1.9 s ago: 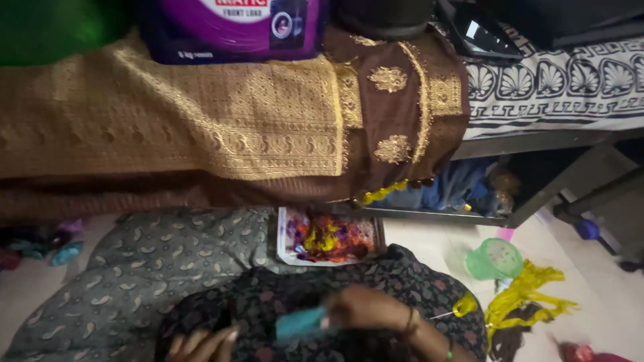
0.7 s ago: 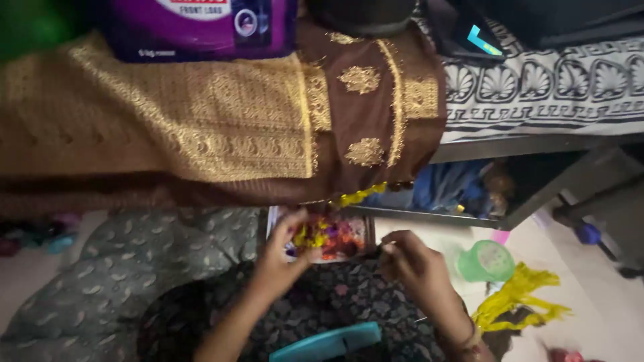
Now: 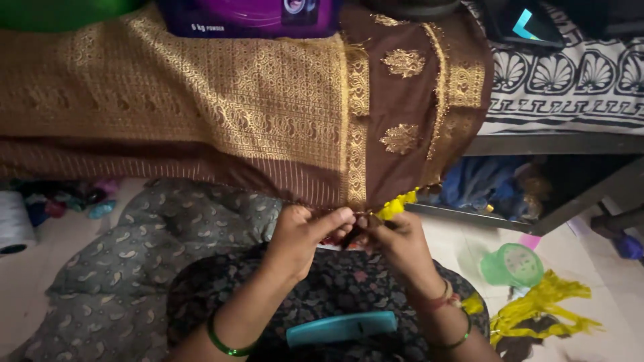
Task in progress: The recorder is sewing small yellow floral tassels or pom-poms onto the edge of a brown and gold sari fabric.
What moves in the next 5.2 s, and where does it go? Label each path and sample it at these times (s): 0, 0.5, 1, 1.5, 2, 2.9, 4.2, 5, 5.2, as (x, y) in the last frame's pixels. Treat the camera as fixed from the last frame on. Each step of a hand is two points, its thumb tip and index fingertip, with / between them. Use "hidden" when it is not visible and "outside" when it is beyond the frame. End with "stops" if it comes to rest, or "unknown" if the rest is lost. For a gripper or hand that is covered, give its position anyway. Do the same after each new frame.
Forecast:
brown and gold sari: (277, 119) (274, 118) (276, 115) (274, 116) (293, 109) (295, 111) (285, 113) stops
brown thread bundle: (362, 229) (361, 230) (352, 231) (348, 226) (357, 225) (350, 228) (382, 185) (346, 213) (342, 217)
left hand: (342, 212)/(347, 213) (345, 219)/(351, 220) (345, 215)/(352, 225) (344, 210)/(354, 220) (354, 209)/(359, 218) (350, 204)/(360, 213) (353, 196)/(363, 197) (339, 215)/(350, 219) (337, 219)/(345, 223)
right hand: (369, 221)/(360, 223) (369, 224)/(362, 223) (354, 232)/(350, 227) (353, 226)/(353, 220) (371, 219)/(362, 230) (371, 223)/(372, 218) (418, 188)/(426, 185) (381, 225)/(368, 212) (355, 200)/(341, 206)

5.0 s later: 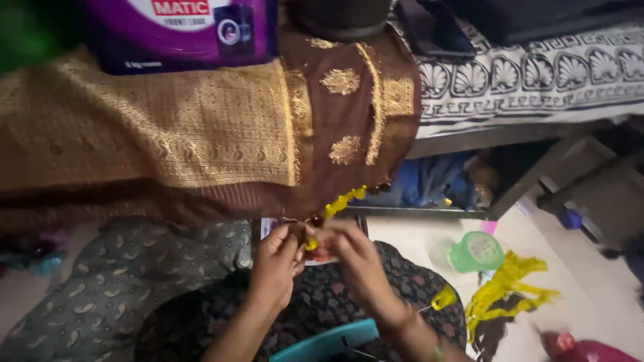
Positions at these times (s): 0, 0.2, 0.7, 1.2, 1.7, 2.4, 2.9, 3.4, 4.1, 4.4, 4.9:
turquoise plastic comb: (326, 340) (326, 340) (326, 340) (326, 340) (322, 352) (372, 246) (368, 256) (365, 223) (294, 329) stops
brown thread bundle: (305, 231) (302, 236) (313, 230) (302, 235) (305, 228) (303, 236) (296, 242) (297, 247) (306, 232) (302, 239) (309, 238)
left hand: (299, 234)/(310, 236) (299, 237)/(307, 241) (308, 223)/(315, 227) (297, 229)/(296, 226) (302, 218)/(306, 222) (307, 220)/(314, 225) (301, 219)/(308, 227) (303, 218)/(308, 225) (306, 240)/(314, 244) (306, 249)/(308, 247) (301, 228)/(311, 230)
right hand: (338, 237)/(325, 227) (311, 217)/(298, 225) (312, 237)/(308, 238) (307, 231)/(304, 233) outside/(298, 348) (343, 276)/(317, 254) (335, 275)/(307, 260) (331, 256)/(303, 235) (329, 253)/(326, 247) (309, 221)/(300, 236) (329, 237)/(332, 231)

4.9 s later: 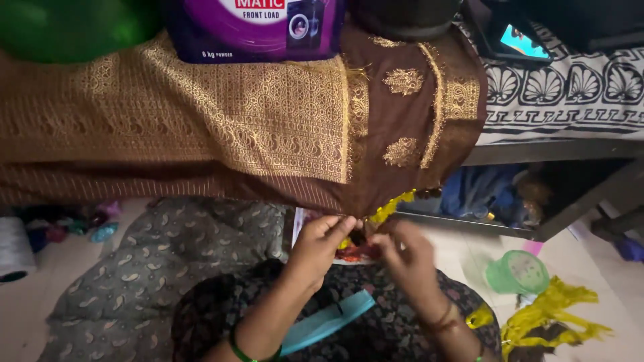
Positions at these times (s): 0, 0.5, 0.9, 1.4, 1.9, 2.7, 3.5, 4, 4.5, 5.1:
brown thread bundle: (359, 232) (358, 230) (362, 226) (359, 224) (367, 222) (367, 229) (362, 232) (358, 235) (367, 229) hidden
thin gold thread: hidden (343, 88) (320, 98) (367, 147) (410, 192) (370, 234) (361, 248) (354, 257) (368, 235) hidden
left hand: (351, 222)/(360, 225) (355, 225)/(358, 223) (353, 224)/(357, 222) (355, 222)/(359, 221) (354, 220)/(360, 223) (357, 223)/(364, 225) (351, 225)/(360, 227) (353, 222)/(361, 226) (351, 228)/(356, 231) (342, 226)/(346, 220)
right hand: (380, 234)/(383, 228) (347, 93)/(355, 84) (330, 96)/(342, 90) (379, 220)/(380, 217) (414, 186)/(421, 175) (384, 265)/(384, 259) (362, 265)/(349, 235) (388, 279)/(383, 248) (398, 256)/(381, 231) (329, 219)/(324, 213)

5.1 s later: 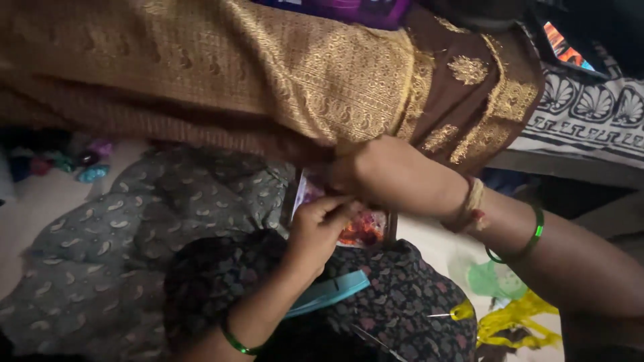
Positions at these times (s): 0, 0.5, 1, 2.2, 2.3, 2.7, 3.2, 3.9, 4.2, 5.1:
left hand: (354, 207)/(359, 201) (367, 215)/(369, 211) (364, 211)/(363, 205) (364, 215)/(363, 210) (364, 216)/(359, 209) (364, 208)/(360, 204) (369, 208)/(363, 204) (361, 203)/(354, 198) (373, 212)/(368, 210) (360, 209)/(359, 205)
right hand: (348, 197)/(343, 190) (380, 202)/(383, 186) (408, 241)/(393, 221) (403, 239)/(383, 220) (384, 219)/(362, 204) (365, 198)/(364, 183) (381, 200)/(376, 204) (382, 203)/(379, 203) (379, 201)/(384, 200) (381, 218)/(374, 196)

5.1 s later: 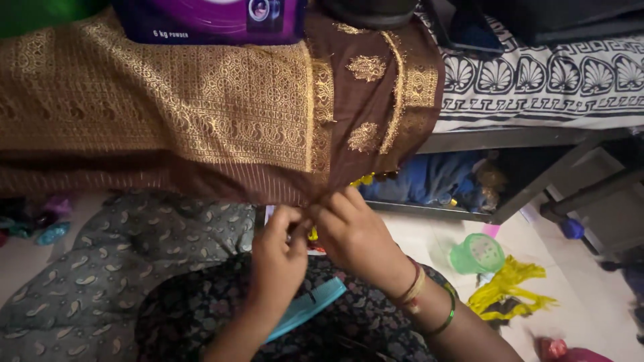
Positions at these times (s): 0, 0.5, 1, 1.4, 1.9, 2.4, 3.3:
thin gold thread: (315, 215) (315, 215) (303, 202) (310, 211) (312, 209) (315, 218) (315, 212)
left hand: (307, 224)/(304, 221) (312, 237)/(312, 229) (310, 229)/(313, 218) (290, 219)/(294, 208) (298, 210)/(294, 212) (311, 226)/(308, 221) (311, 223)/(309, 223)
right hand: (322, 231)/(309, 211) (333, 208)/(328, 203) (327, 218)/(328, 213) (329, 217)/(327, 211) (345, 224)/(329, 213) (334, 219)/(323, 204) (325, 228)/(319, 215)

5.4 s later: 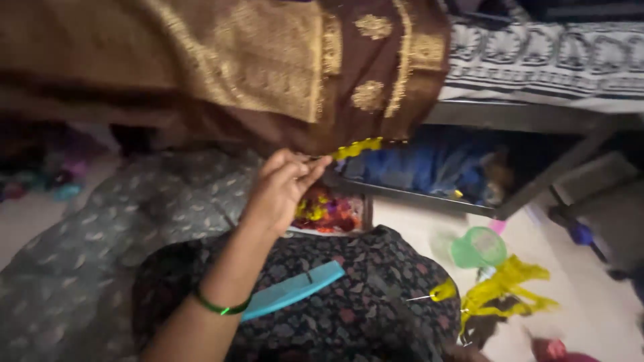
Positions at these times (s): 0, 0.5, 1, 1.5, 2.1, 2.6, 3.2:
black-handled scissors: hidden (384, 235) (417, 221) (376, 190) (375, 187) (397, 313) (348, 328)
brown thread bundle: (316, 174) (316, 174) (316, 174) (299, 173) (304, 173) (315, 212) hidden
thin gold thread: (314, 159) (309, 180) hidden hidden hidden hidden hidden
left hand: (299, 167)/(297, 167) (299, 187)/(295, 189) (314, 160)/(316, 166) (313, 180)/(313, 181) (317, 181)/(315, 182) (312, 218)/(316, 216) (314, 183)/(309, 164)

